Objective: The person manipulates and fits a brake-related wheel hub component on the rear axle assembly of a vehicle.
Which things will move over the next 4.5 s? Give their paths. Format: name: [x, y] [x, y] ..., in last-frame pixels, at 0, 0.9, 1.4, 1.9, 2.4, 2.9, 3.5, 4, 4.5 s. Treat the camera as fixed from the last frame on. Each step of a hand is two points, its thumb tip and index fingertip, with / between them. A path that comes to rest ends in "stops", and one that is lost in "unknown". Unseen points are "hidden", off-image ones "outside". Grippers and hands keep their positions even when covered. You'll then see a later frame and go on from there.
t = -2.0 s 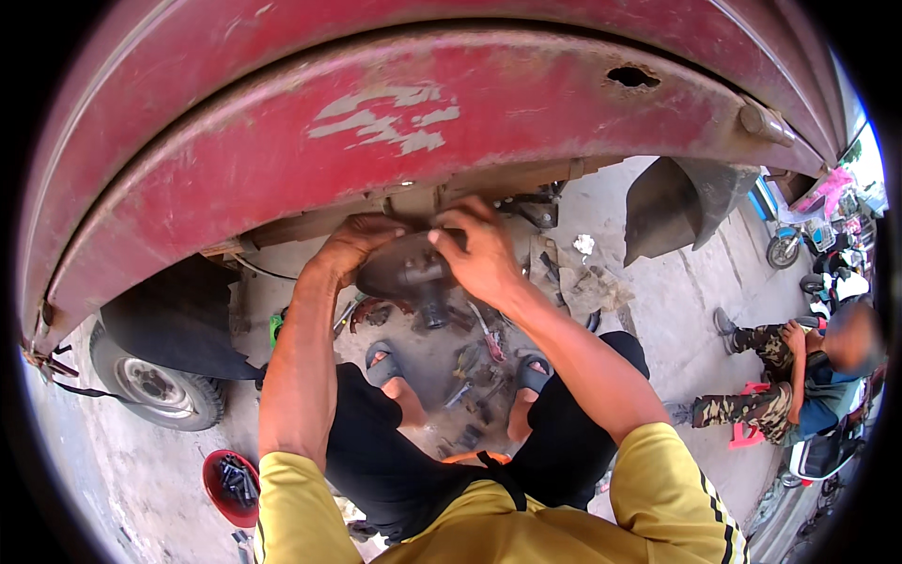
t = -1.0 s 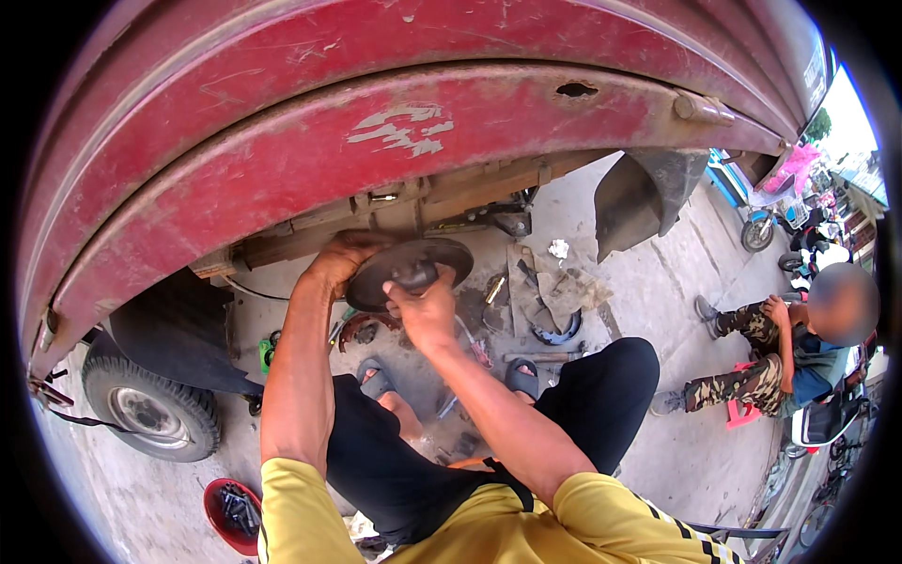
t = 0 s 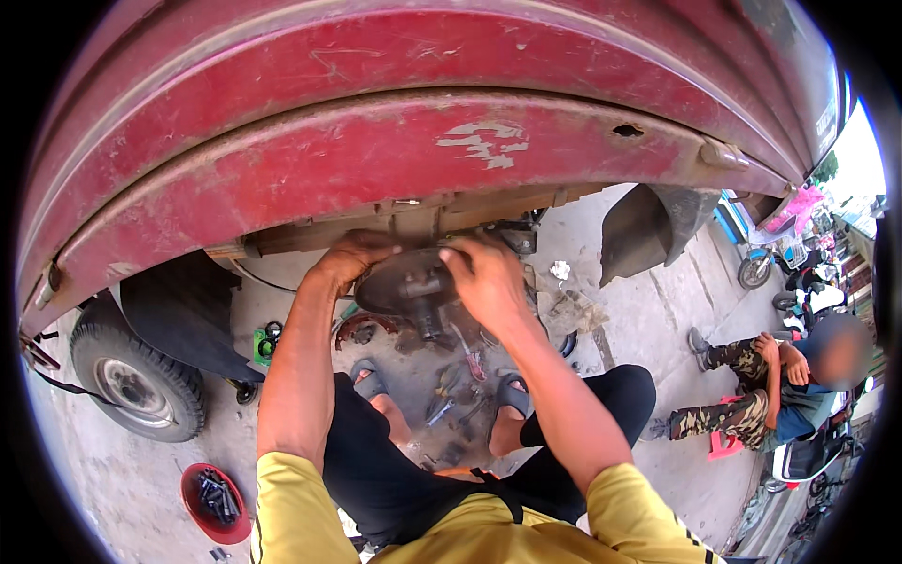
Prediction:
left hand: [399, 250]/[401, 251] [380, 259]/[397, 259] [383, 245]/[390, 253] [392, 238]/[391, 251] [392, 231]/[398, 234] [383, 232]/[389, 239] [385, 235]/[386, 233] [385, 246]/[387, 256] [397, 242]/[395, 258]
right hand: [450, 249]/[454, 242] [418, 249]/[428, 252] [405, 289]/[474, 257] [399, 292]/[452, 269] [398, 292]/[446, 270] [396, 297]/[440, 269] [435, 243]/[432, 241] [399, 243]/[402, 248] [409, 241]/[416, 239]

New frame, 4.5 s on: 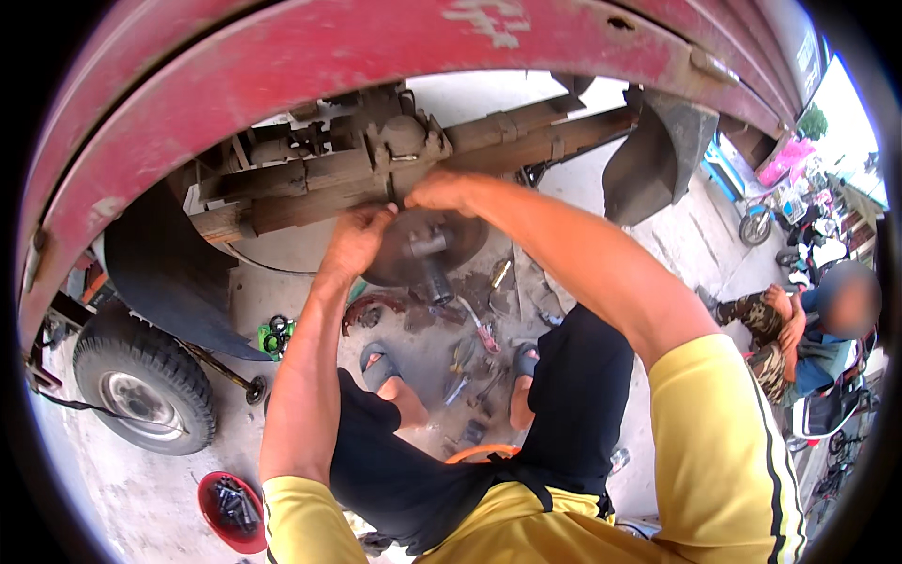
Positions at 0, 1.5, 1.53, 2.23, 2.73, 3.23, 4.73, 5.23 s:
left hand: [394, 207]/[393, 225] [393, 215]/[395, 225] [394, 216]/[396, 225] [403, 215]/[409, 223] [408, 216]/[417, 226] [403, 222]/[410, 228] [391, 217]/[393, 214] [386, 220]/[388, 220]
right hand: [405, 205]/[413, 205] [400, 213]/[405, 218] [400, 213]/[405, 217] [419, 212]/[429, 220] [424, 218]/[433, 224] [420, 218]/[421, 225] [415, 201]/[425, 219] [414, 200]/[423, 216]

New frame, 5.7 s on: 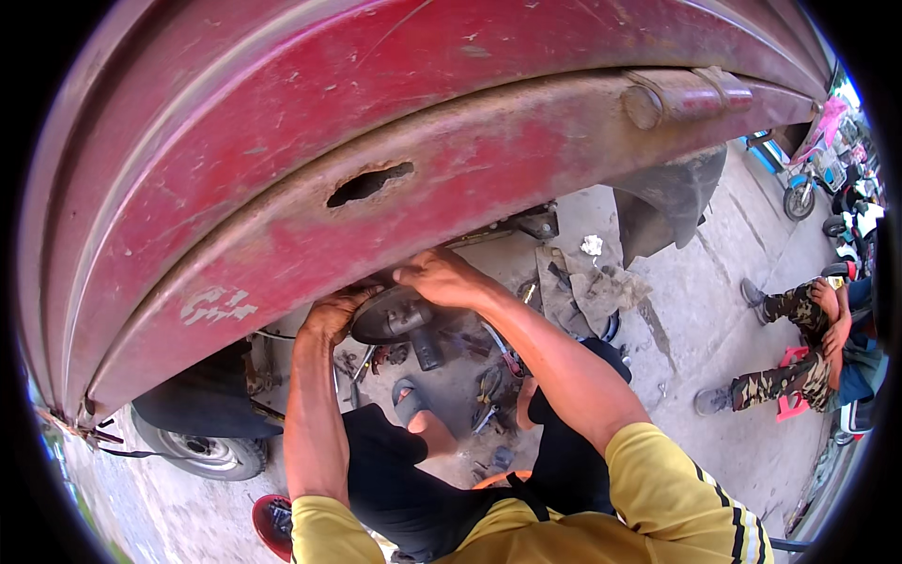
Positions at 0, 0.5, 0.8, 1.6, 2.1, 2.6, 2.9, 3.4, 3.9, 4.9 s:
right hand: [396, 273]/[417, 283] [392, 276]/[416, 288] [394, 276]/[418, 287] [390, 284]/[410, 288] [389, 280]/[408, 288] [390, 279]/[410, 288] [390, 276]/[413, 283] [392, 278]/[417, 289] [408, 269]/[419, 271] [416, 280]/[422, 256]

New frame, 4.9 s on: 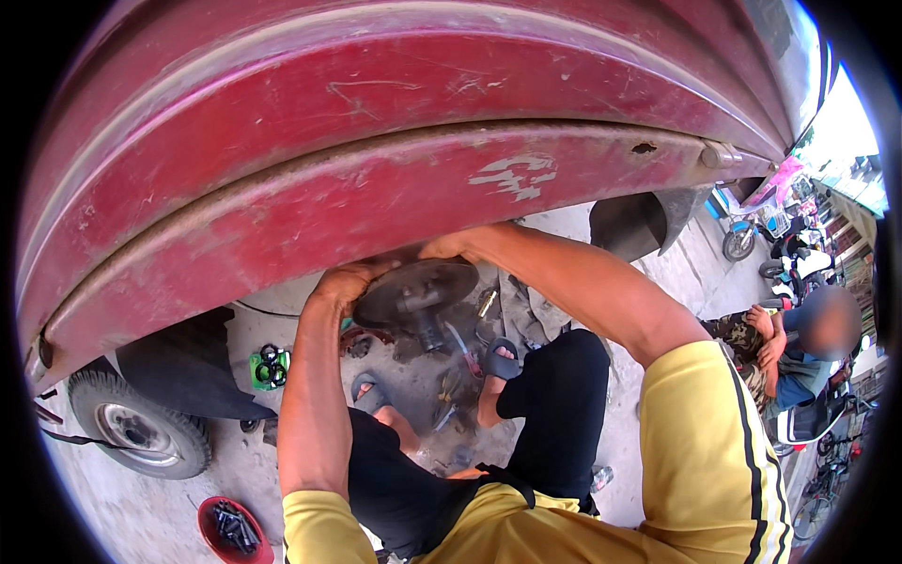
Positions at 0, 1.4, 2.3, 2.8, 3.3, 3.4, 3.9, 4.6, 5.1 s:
small silver wrench: [444, 417] [444, 417] [443, 392] [490, 247] [428, 232] [433, 226] [430, 223] [439, 233] [445, 226]
left hand: [396, 263]/[395, 264] [383, 260]/[385, 256] [372, 276]/[373, 268] [383, 261]/[385, 259] [388, 264]/[391, 260] stops
right hand: [414, 265]/[415, 246] [458, 406]/[455, 405] [430, 419]/[428, 411] [508, 237]/[504, 236] [429, 237]/[433, 224] [430, 234]/[435, 226] [422, 228]/[426, 233] [435, 231]/[441, 234] [442, 222]/[446, 233]

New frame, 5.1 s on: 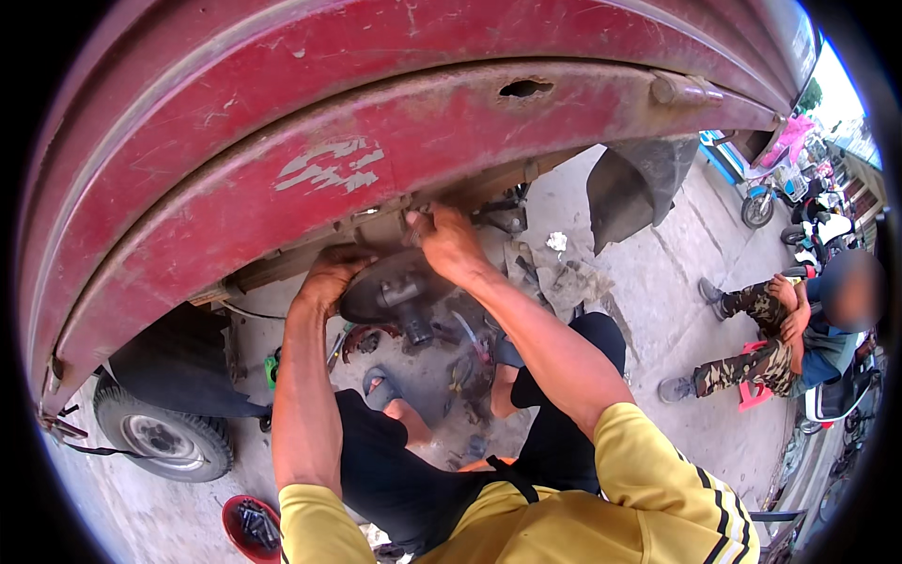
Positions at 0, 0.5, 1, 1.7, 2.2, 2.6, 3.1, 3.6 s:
small silver wrench: [419, 216] [412, 209] [443, 229] [455, 251] [462, 264] [468, 331] hidden hidden
right hand: [415, 212]/[423, 222] [415, 208]/[421, 220] [438, 224]/[434, 231] [439, 272]/[429, 264] [466, 255]/[460, 263] [484, 340]/[489, 341] [389, 299]/[390, 302] [388, 289]/[386, 291]

